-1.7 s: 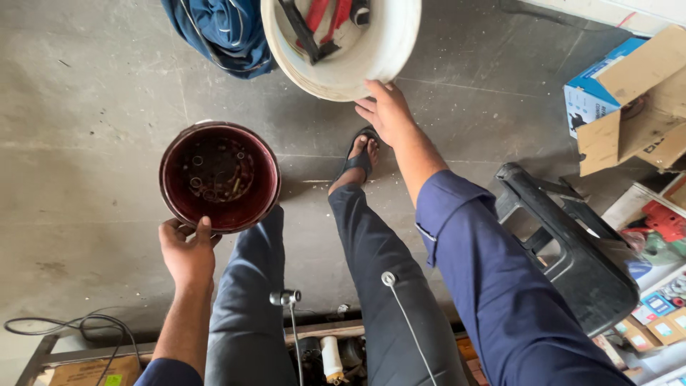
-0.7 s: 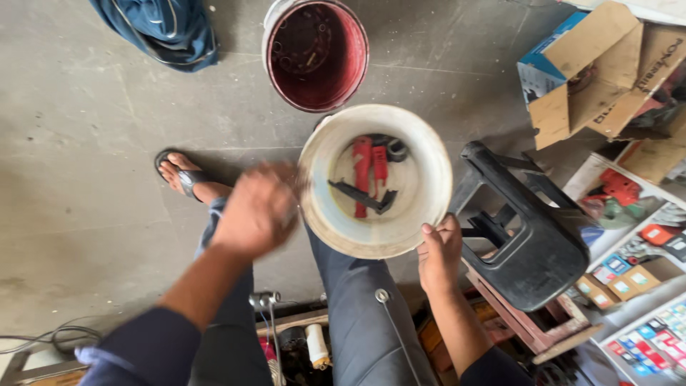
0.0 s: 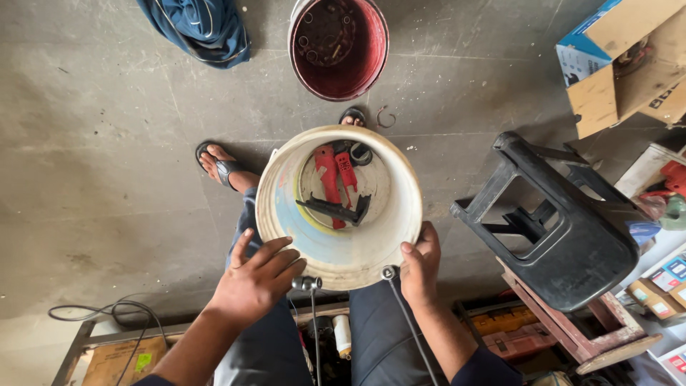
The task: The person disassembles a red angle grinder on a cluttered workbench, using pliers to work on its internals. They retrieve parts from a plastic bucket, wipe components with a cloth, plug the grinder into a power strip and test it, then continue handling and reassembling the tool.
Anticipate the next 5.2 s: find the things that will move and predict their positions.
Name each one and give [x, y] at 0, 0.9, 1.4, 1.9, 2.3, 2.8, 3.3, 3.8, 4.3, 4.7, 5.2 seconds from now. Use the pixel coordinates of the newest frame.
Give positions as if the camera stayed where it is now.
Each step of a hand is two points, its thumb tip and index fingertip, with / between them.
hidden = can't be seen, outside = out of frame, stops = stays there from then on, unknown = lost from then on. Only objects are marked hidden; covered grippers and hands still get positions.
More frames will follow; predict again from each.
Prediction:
white plastic bucket with blue label: [340, 207] [307, 263] outside outside outside outside outside outside outside outside outside
bunch of red and black plastic housing pieces: [336, 188] [333, 202] [434, 362] outside outside outside outside outside outside hidden hidden
left hand: [289, 279]/[300, 263] [359, 203]/[290, 168] outside/[459, 310] outside outside outside outside outside outside outside outside
right hand: [405, 242]/[403, 222] [361, 331]/[380, 273] outside outside outside outside outside outside outside outside outside

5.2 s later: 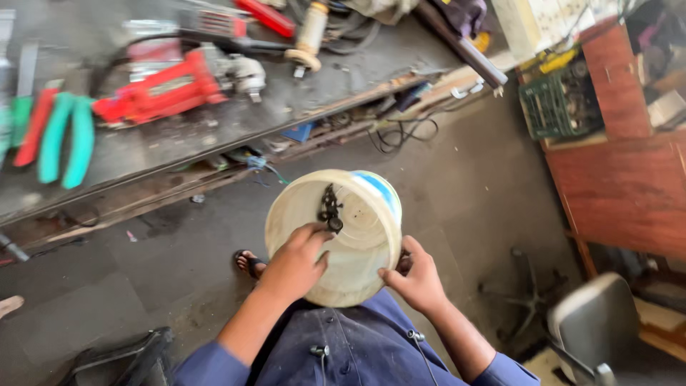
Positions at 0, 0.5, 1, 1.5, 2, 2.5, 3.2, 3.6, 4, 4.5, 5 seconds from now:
white plastic bucket with blue label: [334, 237] [235, 282] [227, 295] [287, 289] [366, 267] [383, 249] [368, 210] [370, 201] [374, 205] [365, 209] [379, 225]
small black ring part: [336, 224] [336, 224] [336, 224] [333, 244] hidden hidden hidden hidden [384, 195] [376, 203] hidden
bunch of small dark metal parts: [329, 204] [286, 221] [247, 237] [297, 238] [354, 233] [360, 236] [362, 199] [364, 193] [370, 201] stops
left hand: [328, 254]/[332, 235] [262, 247]/[265, 237] [261, 265]/[260, 251] [311, 282]/[312, 254] [369, 268]/[373, 252] [371, 261]/[371, 254] [364, 220]/[367, 216] [371, 209]/[375, 207] [363, 204]/[372, 200] [374, 210]/[378, 207] [335, 126]/[341, 111]
right hand: [381, 270]/[389, 252] [273, 316]/[292, 293] [278, 334]/[295, 315] [333, 332]/[350, 319] [406, 306]/[421, 299] [411, 279]/[424, 276] [380, 247]/[393, 249] [389, 236]/[399, 236] [389, 235]/[397, 236] [382, 240]/[389, 244] [396, 265]/[399, 262]

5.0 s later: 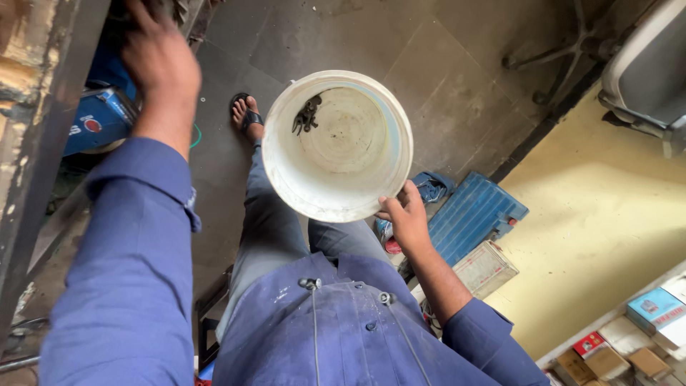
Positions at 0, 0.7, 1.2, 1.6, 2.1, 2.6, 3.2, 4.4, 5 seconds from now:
white plastic bucket with blue label: [338, 146] [328, 208] [323, 216] [318, 207] [334, 169] [338, 170] [301, 193] [497, 164] [224, 276]
bunch of small dark metal parts: [307, 115] hidden hidden hidden [187, 45] hidden hidden hidden hidden
left hand: [163, 30]/outside [349, 186]/[349, 174] [343, 238]/[348, 219] [342, 235]/[346, 226] [144, 24]/[175, 10] unknown
right hand: [384, 195]/[386, 181] [339, 246]/[365, 232] [325, 237]/[354, 223] [321, 224]/[350, 211] [365, 199]/[381, 195] [391, 211]/[393, 196] [346, 226]/[359, 212] [447, 163]/[483, 134] [268, 267]/[273, 238]

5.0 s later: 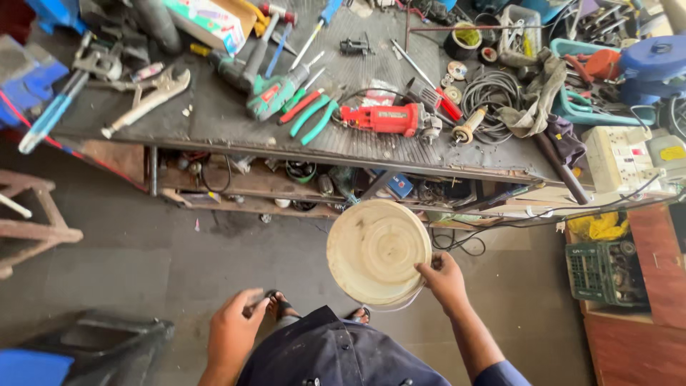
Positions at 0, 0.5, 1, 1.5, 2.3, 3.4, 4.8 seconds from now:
white plastic bucket with blue label: [378, 253] [405, 259] [496, 262] [490, 250] [484, 273] [453, 252] [505, 305]
clear packet with red and black label: [382, 89] [382, 89] [382, 89] [378, 95] outside [455, 165] [591, 197]
left hand: [260, 300]/[258, 287] [316, 220]/[315, 200] [373, 82]/[381, 75] [370, 95]/[371, 85] outside [446, 166]/[456, 156] [460, 49]/[456, 51]
right hand: [419, 264]/[426, 262] [467, 261]/[466, 260] [565, 251]/[568, 252] [555, 236]/[555, 236] [546, 290]/[550, 294] [519, 259]/[524, 260] [586, 335]/[588, 333]

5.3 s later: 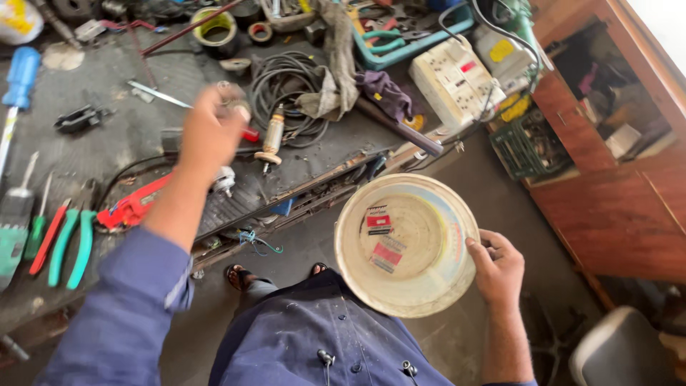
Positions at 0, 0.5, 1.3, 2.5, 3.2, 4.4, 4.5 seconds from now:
white plastic bucket with blue label: [406, 244] [339, 243] outside outside stops
small pink wrapper scrap: hidden [131, 323] [131, 323] [131, 323] [144, 340] outside outside
dirty grey cloth rag: [197, 273] [197, 273] [197, 273] [197, 273] [197, 273] [186, 281] [172, 297]
left hand: [242, 116]/[237, 102] [236, 349]/[236, 336] outside outside outside stops
right hand: [470, 241]/[474, 233] [379, 233]/[386, 227] outside/[221, 384] [161, 374]/[162, 360] [134, 347]/[131, 348] [183, 293]/[175, 286] [175, 312]/[163, 305]

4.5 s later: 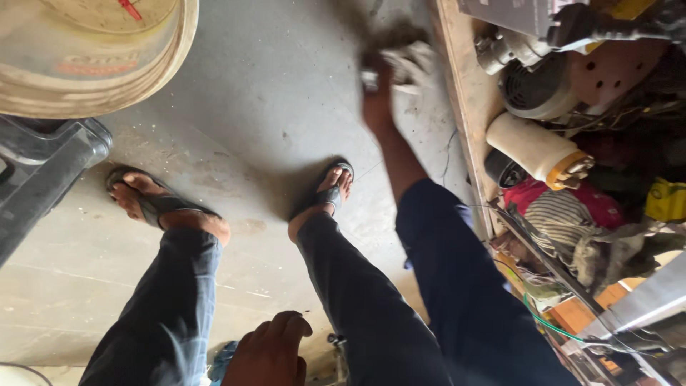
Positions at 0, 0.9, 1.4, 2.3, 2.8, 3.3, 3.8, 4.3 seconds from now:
white plastic bucket with blue label: [86, 38] outside outside outside stops
dirty grey cloth rag: [405, 66] [257, 283] [224, 333] hidden hidden hidden hidden hidden
left hand: [293, 361]/[305, 326] [281, 287]/[260, 273] [269, 323]/[204, 276] unknown
right hand: [359, 66]/[379, 36] [125, 25]/[154, 36] outside unknown

